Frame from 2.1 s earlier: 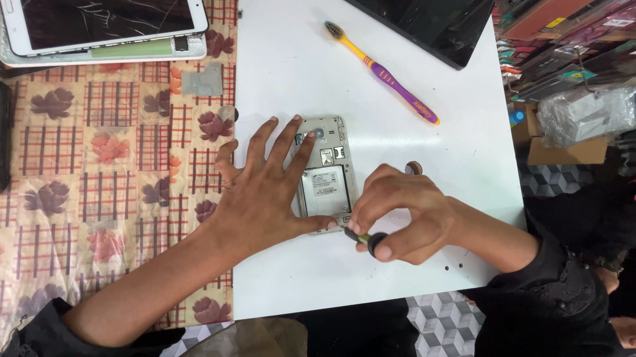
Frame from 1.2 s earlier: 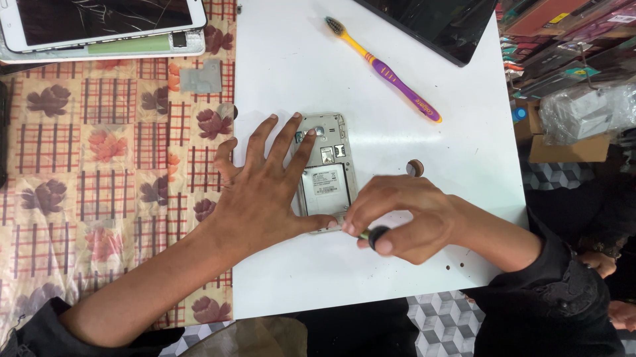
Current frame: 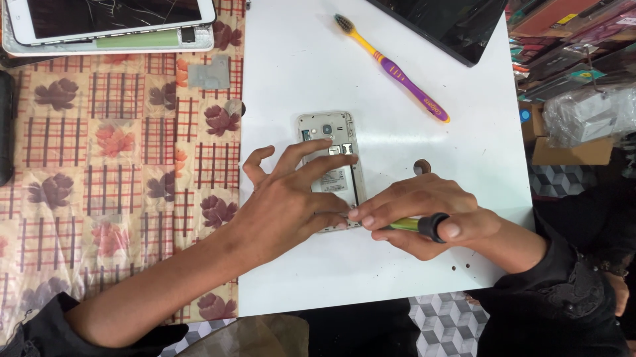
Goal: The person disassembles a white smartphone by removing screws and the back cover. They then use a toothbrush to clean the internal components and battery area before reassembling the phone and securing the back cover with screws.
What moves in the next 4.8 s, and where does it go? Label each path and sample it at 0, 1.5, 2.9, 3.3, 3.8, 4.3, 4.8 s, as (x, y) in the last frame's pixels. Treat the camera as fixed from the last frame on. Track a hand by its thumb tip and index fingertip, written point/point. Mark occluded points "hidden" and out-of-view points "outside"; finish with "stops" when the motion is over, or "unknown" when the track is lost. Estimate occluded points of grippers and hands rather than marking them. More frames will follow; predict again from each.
green and black screwdriver: (399, 224) (365, 235) (360, 242) (362, 239) (359, 243) (366, 239) (367, 240)
left hand: (341, 230)/(338, 221) (321, 216)/(316, 187) (326, 227)/(315, 182) stops
right hand: (372, 238)/(376, 221) (360, 241)/(379, 231) (362, 259)/(379, 258) (352, 250)/(369, 243) (362, 261)/(371, 264) (366, 242)/(377, 241) (362, 247)/(378, 246)

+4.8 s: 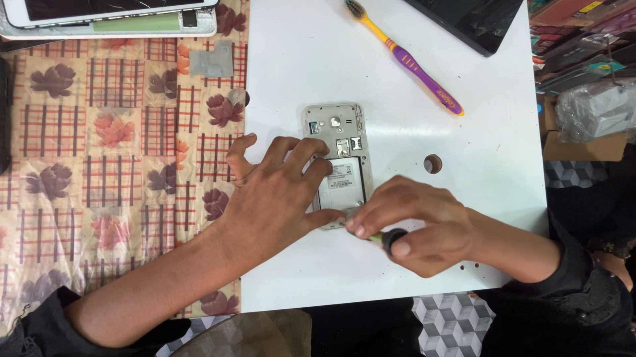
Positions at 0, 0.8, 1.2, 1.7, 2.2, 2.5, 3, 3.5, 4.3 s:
green and black screwdriver: (377, 237) (372, 231) (372, 236) (390, 237) (380, 239) (381, 232) (401, 236) (484, 188) (498, 43)
left hand: (334, 222)/(321, 177) (330, 222)/(321, 176) (336, 223)/(321, 176) (323, 210)/(320, 183) (323, 210)/(320, 182) (323, 210)/(321, 181) (324, 210)/(326, 186) (272, 157)/(304, 157) (240, 151)/(259, 160)
right hand: (370, 243)/(389, 245) (361, 256)/(393, 233) (380, 252)/(356, 228) (403, 249)/(373, 235) (363, 240)/(381, 239) (381, 231)/(405, 225) (368, 242)/(410, 238) (440, 177)/(438, 162) (474, 40)/(483, 26)

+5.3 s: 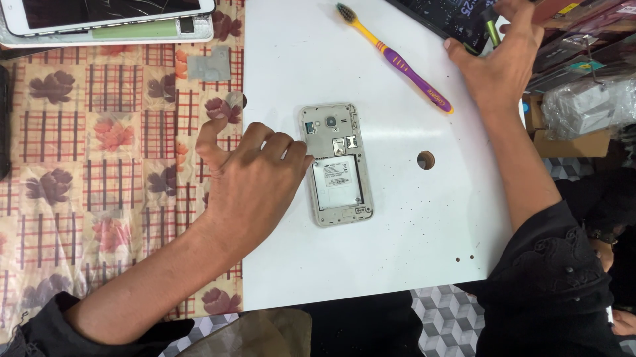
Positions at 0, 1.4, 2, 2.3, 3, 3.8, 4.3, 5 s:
green and black screwdriver: (494, 36) (478, 50) (564, 33) (457, 103) (392, 189) (387, 204) (393, 201) (395, 200)
left hand: (298, 159)/(288, 163) (300, 166)/(301, 170) (349, 220)/(322, 193) (348, 225)/(324, 191) (341, 219)/(326, 186) stops
right hand: (452, 50)/(497, 12) (461, 48)/(468, 38) (531, 40)/outside (437, 121)/(519, 40) (378, 200)/(400, 169) (381, 221)/(392, 212) (400, 206)/(412, 198) (400, 215)/(413, 199)

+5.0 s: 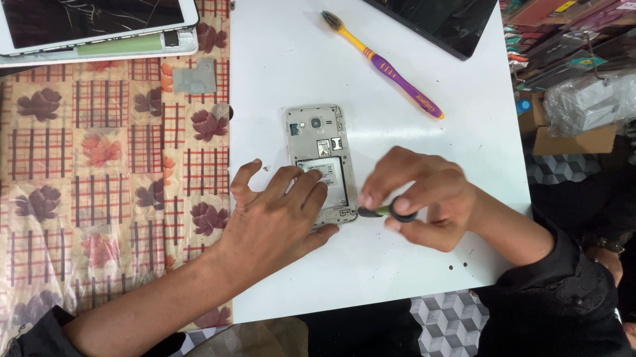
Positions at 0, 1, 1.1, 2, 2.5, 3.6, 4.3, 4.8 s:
green and black screwdriver: (381, 211) (372, 212) (372, 217) (398, 229) (390, 212) (380, 220) (363, 237) (353, 237)
white smartphone with open back: (321, 166) (321, 170) (321, 169) (322, 172) (324, 176) (324, 176) (329, 178) (329, 178)
left hand: (329, 229)/(312, 196) (329, 232)/(312, 196) (329, 232)/(312, 196) (321, 225)/(332, 225) (229, 170)/(250, 168) (251, 173)/(261, 165) (306, 211)/(311, 196) (306, 211)/(311, 194)
right hand: (387, 225)/(397, 211) (378, 225)/(390, 216) (373, 222)/(384, 215) (373, 236)/(428, 217) (373, 225)/(418, 206) (363, 234)/(404, 212) (349, 247)/(380, 233) (345, 254)/(366, 239)

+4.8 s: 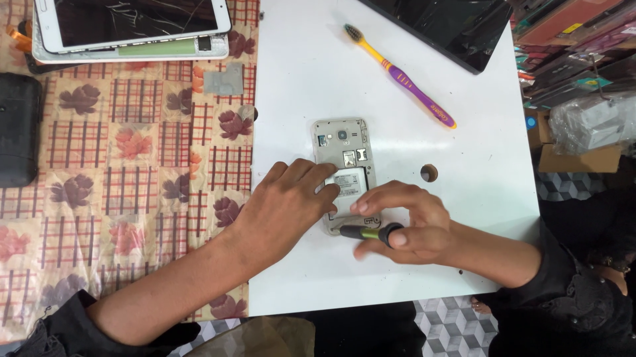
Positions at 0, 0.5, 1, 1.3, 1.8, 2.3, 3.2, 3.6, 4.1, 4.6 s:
green and black screwdriver: (367, 233) (362, 237) (362, 238) (368, 237) (363, 234) (369, 231) (367, 235) (377, 242) stops
right hand: (357, 251)/(381, 232) (355, 241)/(373, 238) (355, 245)/(376, 241) (359, 247)/(384, 237) (361, 242)/(378, 242) (368, 240)/(377, 225) (365, 244)/(385, 243) (365, 245)/(400, 244) (357, 247)/(387, 244) (359, 248)/(393, 250)

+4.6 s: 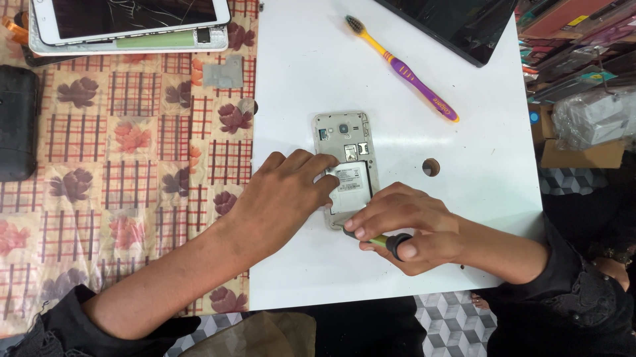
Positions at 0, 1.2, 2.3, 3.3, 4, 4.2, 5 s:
green and black screwdriver: (374, 239) (413, 137) (393, 133) stops
white smartphone with open back: (347, 170) (349, 171) (358, 190) stops
left hand: (319, 204)/(324, 189) (245, 171)/(266, 162) (336, 234)/(345, 184) stops
right hand: (359, 243)/(393, 245) (391, 149)/(448, 128) (373, 146)/(415, 108) (395, 144)/(422, 115) (387, 153)/(418, 122) (392, 148)/(421, 122) (389, 156)/(425, 121)

